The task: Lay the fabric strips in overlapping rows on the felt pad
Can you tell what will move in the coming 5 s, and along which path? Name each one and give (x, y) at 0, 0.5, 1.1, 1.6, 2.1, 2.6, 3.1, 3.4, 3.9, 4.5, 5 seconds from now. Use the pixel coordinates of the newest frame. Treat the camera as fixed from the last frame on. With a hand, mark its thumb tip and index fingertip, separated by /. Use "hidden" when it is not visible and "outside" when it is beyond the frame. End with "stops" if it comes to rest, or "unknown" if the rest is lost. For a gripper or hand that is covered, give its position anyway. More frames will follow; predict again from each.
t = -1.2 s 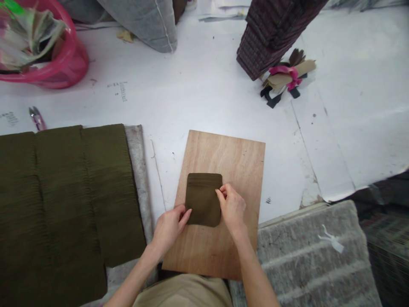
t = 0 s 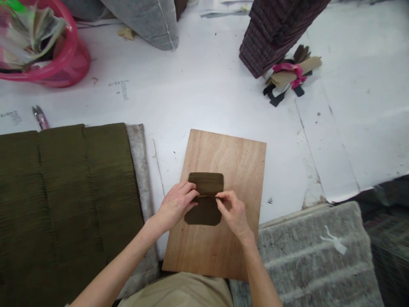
olive green fabric piece: (204, 209) (205, 204) (204, 205) (204, 205) (204, 205) (204, 207) (204, 204) (204, 205) (205, 204) (201, 208) (162, 243)
left hand: (195, 201)/(197, 197) (194, 202)/(191, 205) (191, 203)/(184, 210) (192, 201)/(185, 207) (190, 199)/(185, 206) (191, 199)/(185, 206) (191, 199)/(185, 203) (191, 197)/(193, 182) (193, 192)/(190, 192) (189, 197)/(185, 201) (150, 224)/(148, 229)
right hand: (219, 200)/(218, 197) (220, 195)/(221, 185) (220, 195)/(222, 184) (220, 195)/(223, 184) (222, 195)/(223, 185) (221, 195)/(222, 188) (219, 189)/(219, 187) (221, 194)/(218, 195) (221, 191)/(223, 182) (216, 202)/(222, 194) (182, 232)/(183, 226)

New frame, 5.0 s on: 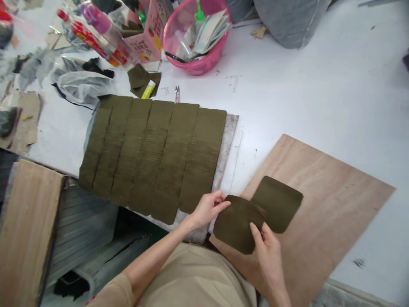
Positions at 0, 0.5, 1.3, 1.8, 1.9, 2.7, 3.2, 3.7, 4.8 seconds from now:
olive green fabric piece: (238, 224) (194, 206) (196, 202) stops
olive green fabric piece: (277, 205) (277, 205) (277, 205) (277, 205) (277, 205) (277, 205) (267, 207) (265, 207) (264, 210)
left hand: (229, 203)/(223, 205) (183, 190)/(180, 194) (182, 188)/(179, 193) (182, 189)/(179, 187) (187, 192)/(186, 188) (212, 198)/(215, 185) (258, 206)/(265, 201) (260, 204)/(266, 201) (272, 208)/(267, 201)
right hand: (251, 226)/(248, 220) (203, 204)/(206, 216) (204, 202)/(207, 209) (204, 201)/(207, 208) (205, 201)/(207, 208) (268, 226)/(264, 217) (282, 221)/(277, 216) (296, 206)/(295, 204) (297, 211)/(293, 208)

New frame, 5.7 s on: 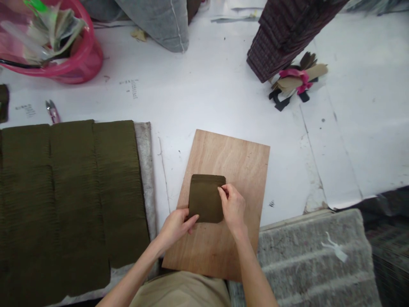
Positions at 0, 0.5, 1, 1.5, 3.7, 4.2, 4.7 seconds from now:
left hand: (198, 216)/(191, 226) (198, 212)/(188, 229) (191, 221)/(180, 228) (198, 197)/(200, 191) unknown

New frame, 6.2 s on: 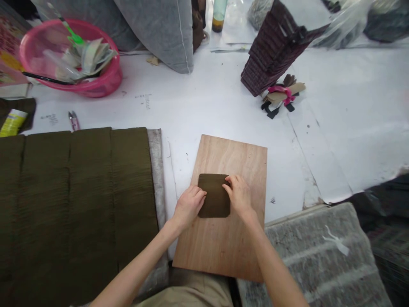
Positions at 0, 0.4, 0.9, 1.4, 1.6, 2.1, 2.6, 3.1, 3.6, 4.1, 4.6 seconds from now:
olive green fabric piece: (214, 196) (214, 196) (215, 196) (215, 195) (215, 196) (215, 196) (216, 197) (216, 197) (218, 195) (175, 227) (129, 254)
left hand: (204, 196)/(207, 195) (203, 184)/(206, 181) (205, 183)/(206, 182) (206, 181)/(203, 183) (206, 180)/(203, 182) (206, 181)/(203, 182) (208, 180)/(213, 178) (211, 187)/(211, 184) (208, 199)/(201, 203) (157, 240)/(157, 246) (112, 272)/(102, 290)
right hand: (227, 184)/(226, 182) (226, 183)/(228, 183) (229, 183)/(230, 186) (229, 183)/(229, 182) (229, 183)/(230, 181) (229, 183)/(230, 179) (229, 187)/(228, 188) (226, 190)/(225, 189) (223, 191)/(225, 187) (182, 222)/(186, 215) (137, 239)/(149, 246)

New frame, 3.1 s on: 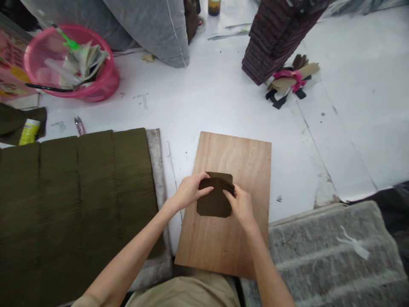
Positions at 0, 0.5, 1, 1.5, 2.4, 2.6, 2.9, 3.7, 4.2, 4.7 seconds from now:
olive green fabric piece: (215, 197) (218, 194) (177, 226) (140, 249) (145, 244) (143, 244) (145, 243) (144, 242) stops
left hand: (209, 187)/(209, 184) (206, 199)/(199, 203) (155, 240)/(156, 245) (118, 267)/(110, 282) (120, 261)/(113, 278) (120, 260)/(114, 277) (122, 260)/(116, 276) (124, 260)/(118, 270) (138, 238)/(138, 223) (155, 240)/(140, 223)
right hand: (225, 190)/(224, 189) (221, 191)/(225, 186) (179, 223)/(184, 216) (138, 238)/(150, 245) (148, 229)/(153, 234) (149, 228)/(154, 232) (150, 227)/(154, 230) (152, 225)/(155, 230) (153, 225)/(156, 228) (172, 224)/(172, 224)

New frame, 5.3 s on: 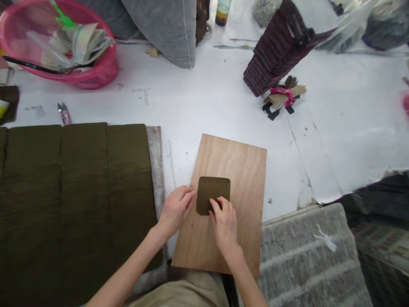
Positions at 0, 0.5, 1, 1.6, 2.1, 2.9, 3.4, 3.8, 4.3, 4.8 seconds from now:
olive green fabric piece: (213, 195) (214, 201) (214, 202) (214, 203) (212, 204) (213, 203) (213, 203) (213, 203) (213, 204) (212, 206)
left hand: (190, 200)/(197, 194) (208, 180)/(206, 182) (208, 181)/(205, 182) (208, 182)/(205, 182) (206, 187)/(205, 185) (210, 188)/(209, 186) (209, 188)/(210, 185) (210, 188)/(211, 186) (210, 188)/(209, 189) (210, 191)/(214, 189)
right hand: (216, 211)/(211, 201) (219, 215)/(213, 207) (222, 219)/(216, 212) (230, 198)/(229, 194) (228, 195)/(227, 195) (228, 193)/(227, 193) (228, 192)/(226, 193) (228, 192)/(226, 190) (227, 192)/(224, 192) (223, 190)/(224, 189)

